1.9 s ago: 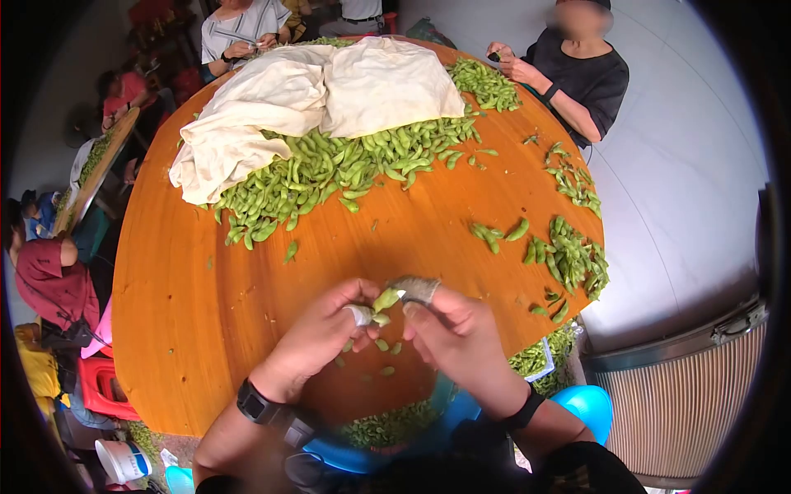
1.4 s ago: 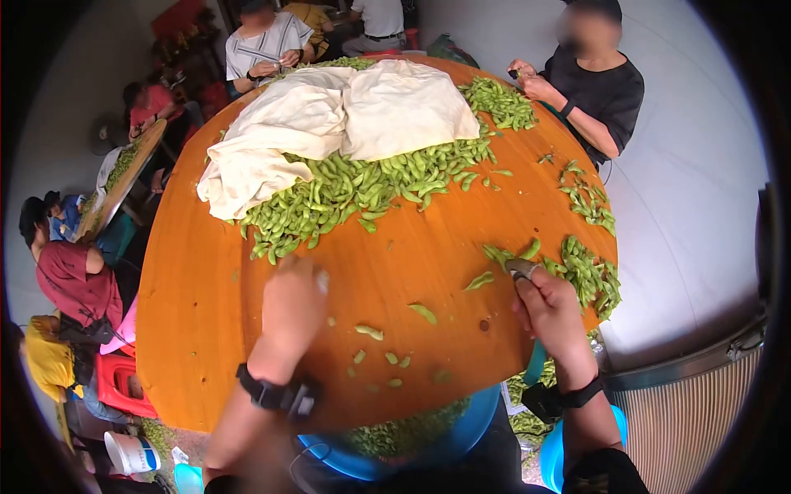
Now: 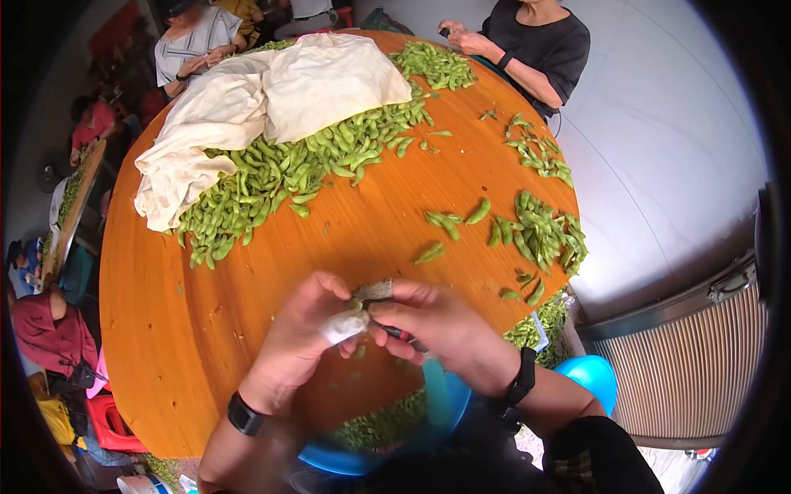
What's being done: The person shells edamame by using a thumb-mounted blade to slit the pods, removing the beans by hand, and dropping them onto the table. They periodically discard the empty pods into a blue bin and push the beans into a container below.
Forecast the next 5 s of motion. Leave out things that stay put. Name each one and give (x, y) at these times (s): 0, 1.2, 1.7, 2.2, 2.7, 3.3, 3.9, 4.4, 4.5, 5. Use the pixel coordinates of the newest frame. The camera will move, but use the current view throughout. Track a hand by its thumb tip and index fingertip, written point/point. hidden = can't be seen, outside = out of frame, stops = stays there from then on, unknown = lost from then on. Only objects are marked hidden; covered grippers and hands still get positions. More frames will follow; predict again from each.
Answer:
small dark shelling blade: (391, 326) (385, 316) (375, 315) hidden hidden (376, 291) (366, 295) (376, 283) (377, 288) (372, 295)
green edamame pod: (357, 305) (356, 311) (355, 316) (392, 259) stops
left hand: (355, 320)/(348, 296) (347, 321)/(355, 282) (335, 320)/(350, 305) (324, 351)/(326, 333) (296, 216)/(307, 205) (350, 312)/(357, 266) (342, 306)/(352, 270) (352, 309)/(366, 261) (352, 309)/(367, 259) (346, 315)/(364, 271)
right hand: (372, 305)/(364, 313) (378, 325)/(369, 326) (382, 324)/(371, 317) (427, 293)/(408, 271) (455, 272)/(446, 263) (378, 298)/(373, 312) (369, 301)/(362, 310) (376, 291)/(368, 299) (379, 296)/(370, 302) (374, 301)/(367, 311)

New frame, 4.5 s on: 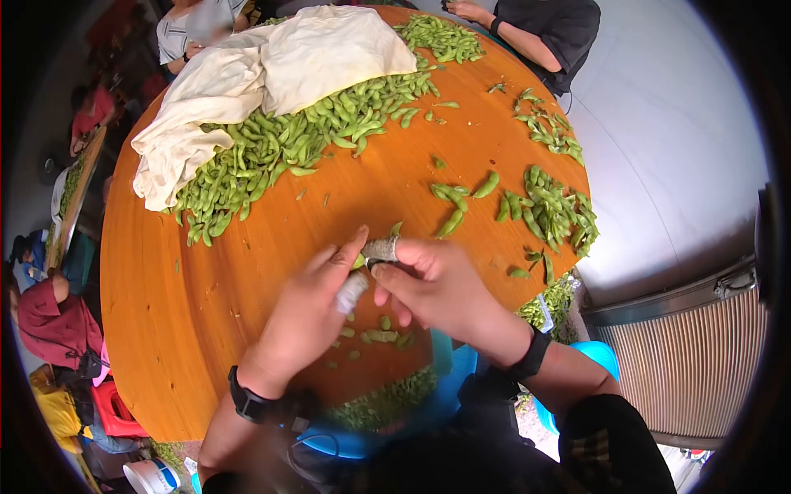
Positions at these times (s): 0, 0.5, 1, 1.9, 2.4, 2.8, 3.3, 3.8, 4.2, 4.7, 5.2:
small dark shelling blade: (377, 263) (371, 270) (373, 276) (497, 214) (426, 224) (381, 267) (367, 266) (365, 263) (379, 268) (430, 232) (414, 241)
green edamame pod: (358, 262) (351, 269) (354, 273) (463, 210) (463, 210) (463, 210) (463, 210) (463, 210) (463, 210) (463, 210) hidden
green edamame pod: hidden hidden hidden hidden (337, 209) (353, 256) (345, 258) (347, 263) (352, 259) (409, 235) hidden
left hand: (350, 286)/(366, 232) (344, 292)/(364, 244) (342, 279)/(357, 248) (292, 175)/(298, 166) (325, 224)/(339, 194) (363, 277)/(359, 238) (342, 281)/(348, 233) (341, 284)/(349, 242) (344, 275)/(352, 245) (331, 290)/(342, 278) (294, 166)/(302, 153)
right hand: (378, 271)/(369, 278) (373, 277)/(365, 287) (382, 284)/(373, 287) (502, 226)/(488, 222) (433, 235)/(413, 217) (378, 281)/(363, 264) (371, 278)/(366, 283) (368, 273)/(354, 263) (374, 264)/(364, 277) (438, 251)/(421, 242) (460, 244)/(447, 230)

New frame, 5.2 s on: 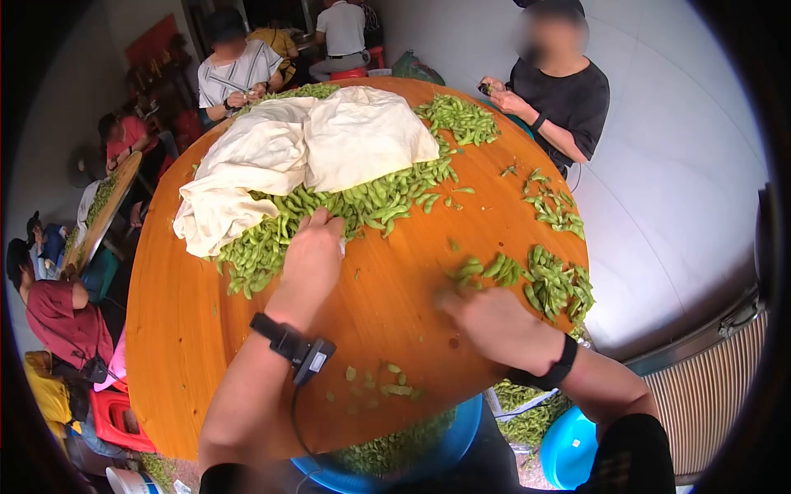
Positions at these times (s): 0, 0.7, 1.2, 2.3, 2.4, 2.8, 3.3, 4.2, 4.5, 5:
small dark shelling blade: (430, 315) (408, 326) (411, 343) (401, 336) (400, 337) (414, 326) (411, 331) (429, 345) (431, 353) (515, 298)
green edamame pod: hidden (389, 319) (389, 331) (391, 335) (386, 334) (386, 327) (386, 329) (405, 334) (416, 364) hidden
left hand: (333, 242)/(340, 232) (373, 341)/(393, 301) (380, 343)/(398, 313) (382, 349)/(395, 317) (381, 349)/(392, 316) (366, 319)/(383, 317) (369, 332)/(385, 323) (389, 363)/(397, 343) (410, 377)/(414, 368) (306, 286)/(302, 281)
right hand: (468, 317)/(457, 306) (410, 331)/(398, 338) (410, 333)/(400, 344) (404, 339)/(398, 351) (404, 337)/(395, 348) (417, 329)/(403, 333) (392, 344)/(399, 338) (417, 351)/(435, 351) (426, 376)/(427, 375) (519, 309)/(517, 302)

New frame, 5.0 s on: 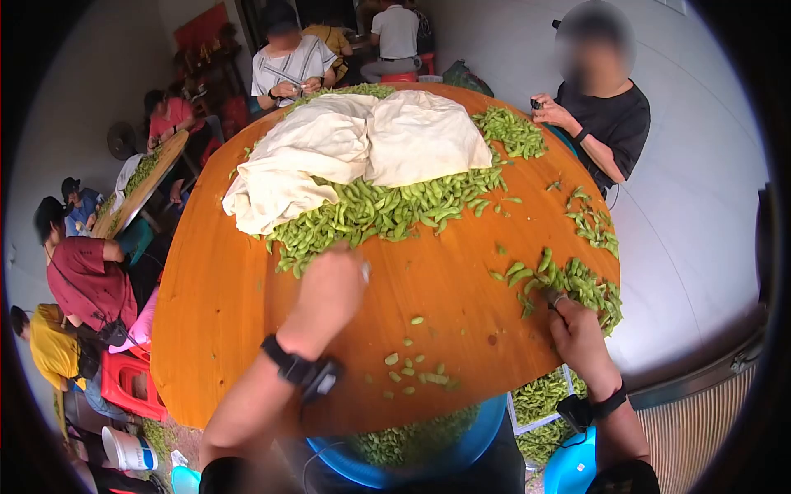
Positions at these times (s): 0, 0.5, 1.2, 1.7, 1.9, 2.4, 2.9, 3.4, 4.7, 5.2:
small dark shelling blade: (552, 303) (491, 314) (451, 327) (449, 319) (448, 316) (445, 326) (447, 331) (543, 305) (453, 327) (450, 323)
green edamame pod: hidden (388, 266) (436, 317) (430, 316) (427, 315) (422, 327) (426, 328) (521, 306) (497, 307) (497, 307)
left hand: (360, 270)/(356, 265) (373, 281)/(375, 267) (421, 333)/(438, 307) (409, 329)/(432, 306) (412, 320)/(425, 305) (407, 332)/(423, 323) (417, 335)/(422, 324) (353, 277)/(366, 263) (423, 335)/(441, 311) (422, 326)/(438, 308)
right hand: (555, 313)/(554, 307) (490, 326)/(482, 323) (447, 333)/(438, 337) (449, 320)/(438, 325) (448, 321)/(437, 327) (445, 336)/(433, 328) (445, 341)/(435, 328) (542, 313)/(534, 305) (450, 333)/(442, 336) (447, 330)/(439, 332)

